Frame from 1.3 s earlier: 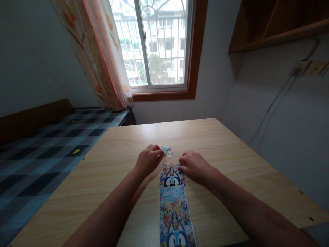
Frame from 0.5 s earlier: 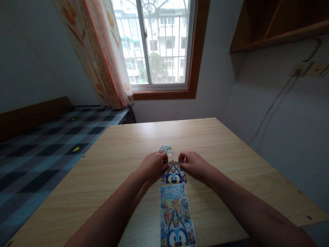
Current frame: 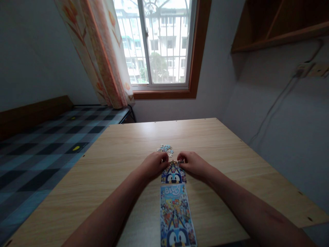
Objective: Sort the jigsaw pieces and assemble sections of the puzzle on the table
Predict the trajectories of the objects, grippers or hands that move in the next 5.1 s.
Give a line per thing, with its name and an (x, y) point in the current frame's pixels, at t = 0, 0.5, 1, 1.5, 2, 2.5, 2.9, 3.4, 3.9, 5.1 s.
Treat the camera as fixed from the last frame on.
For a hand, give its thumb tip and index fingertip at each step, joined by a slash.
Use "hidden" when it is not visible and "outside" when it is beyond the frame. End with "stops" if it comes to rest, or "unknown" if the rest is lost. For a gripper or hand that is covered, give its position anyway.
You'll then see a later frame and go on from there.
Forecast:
small jigsaw piece: hidden hidden hidden hidden hidden hidden hidden (176, 159) (176, 159) (179, 152)
small jigsaw piece: hidden hidden hidden hidden hidden (167, 159) (166, 159) (165, 160) (164, 157) (160, 154)
left hand: (167, 164)/(166, 164) (167, 162)/(168, 164) (168, 161)/(168, 164) (167, 159)/(168, 163) (166, 162)/(168, 163) (166, 160)/(167, 161) (166, 159)/(166, 161) (164, 162)/(166, 163) (165, 158)/(164, 160) (158, 150)/(163, 149)
right hand: (181, 165)/(177, 163) (175, 164)/(173, 164) (176, 164)/(175, 165) (176, 163)/(175, 164) (175, 163)/(174, 164) (176, 163)/(175, 165) (176, 163)/(174, 165) (176, 160)/(176, 161) (176, 161)/(176, 161) (185, 153)/(179, 152)

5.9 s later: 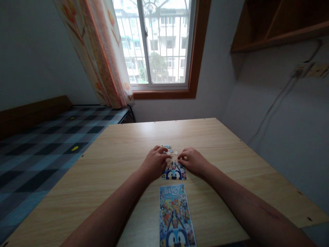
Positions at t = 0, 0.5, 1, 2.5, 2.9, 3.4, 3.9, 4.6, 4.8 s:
left hand: (166, 161)/(173, 159) (173, 165)/(176, 165) (174, 167)/(176, 166) (164, 163)/(167, 163) (165, 163)/(163, 163) (163, 160)/(164, 160) (162, 159)/(163, 157) (172, 168)/(170, 165) (172, 169)/(169, 169)
right hand: (179, 161)/(178, 161) (179, 162)/(179, 163) (180, 159)/(180, 160) (180, 157)/(176, 158) (180, 158)/(176, 158) (180, 158)/(176, 159) (180, 158)/(176, 158) (176, 168)/(178, 166) (176, 168)/(176, 165)

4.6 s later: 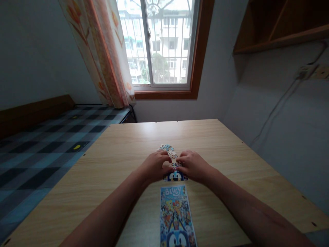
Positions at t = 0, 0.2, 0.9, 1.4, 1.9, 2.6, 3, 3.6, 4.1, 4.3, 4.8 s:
small jigsaw piece: hidden (171, 166) (167, 156) (164, 155) (160, 153) hidden hidden hidden hidden hidden hidden
left hand: (173, 169)/(171, 165) (174, 170)/(170, 170) (167, 156)/(167, 159) (164, 151)/(166, 153) (159, 148)/(162, 147) (173, 164)/(173, 165) (173, 164)/(173, 165) (172, 163)/(174, 164) (172, 164)/(175, 164) (172, 163)/(174, 165) (173, 162)/(176, 161)
right hand: (177, 168)/(179, 166) (177, 169)/(177, 166) (176, 169)/(178, 165) (176, 169)/(177, 165) (177, 169)/(178, 164) (178, 166)/(175, 162) (180, 163)/(179, 165) stops

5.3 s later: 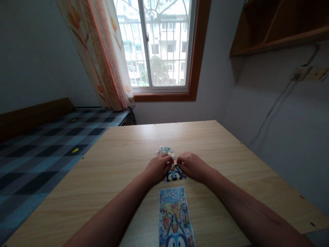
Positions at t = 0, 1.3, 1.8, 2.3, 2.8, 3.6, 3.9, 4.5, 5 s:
left hand: (170, 164)/(173, 165) (173, 166)/(173, 167) (172, 166)/(173, 168) (172, 167)/(173, 168) (173, 164)/(172, 165) (169, 158)/(170, 160) (169, 157)/(170, 161) (159, 149)/(160, 151) (161, 151)/(163, 152)
right hand: (181, 165)/(179, 167) (179, 165)/(178, 166) (178, 164)/(177, 167) (178, 164)/(176, 165) (178, 160)/(177, 161) (176, 161)/(174, 156) (176, 160)/(177, 161) (178, 157)/(179, 159) (180, 156)/(176, 154)

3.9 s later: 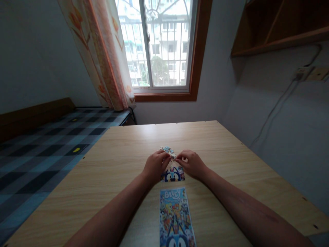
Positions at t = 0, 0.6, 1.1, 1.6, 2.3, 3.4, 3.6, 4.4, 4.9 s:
left hand: (170, 158)/(170, 161) (160, 149)/(161, 151) (162, 151)/(163, 152) (174, 172)/(171, 170) (171, 169)/(171, 168) (170, 162)/(171, 165) (177, 172)/(183, 168) (177, 174)/(183, 172) (177, 174)/(183, 173)
right hand: (176, 160)/(178, 162) (179, 157)/(180, 160) (181, 156)/(177, 155) (179, 172)/(180, 171) (181, 168)/(180, 169) (180, 162)/(179, 163) (180, 161)/(180, 163) (180, 163)/(179, 164) (181, 160)/(181, 161)

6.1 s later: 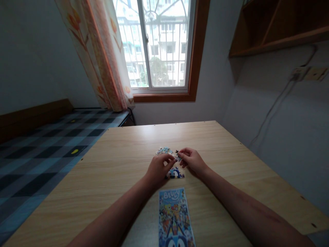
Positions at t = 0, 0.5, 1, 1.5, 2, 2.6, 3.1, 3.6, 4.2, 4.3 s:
left hand: (174, 161)/(176, 163) (176, 163)/(177, 164) (165, 154)/(167, 155) (164, 153)/(167, 151) (158, 151)/(160, 147) (164, 155)/(164, 154) (168, 174)/(168, 174) (168, 171)/(169, 171) (168, 168)/(168, 169) (168, 166)/(167, 168)
right hand: (178, 153)/(179, 154) (177, 154)/(178, 155) (177, 153)/(177, 154) (176, 153)/(173, 151) (186, 158)/(178, 159) (178, 166)/(175, 163) (179, 177)/(178, 170) (179, 175)/(177, 170) (180, 168)/(177, 169) (180, 166)/(178, 167)

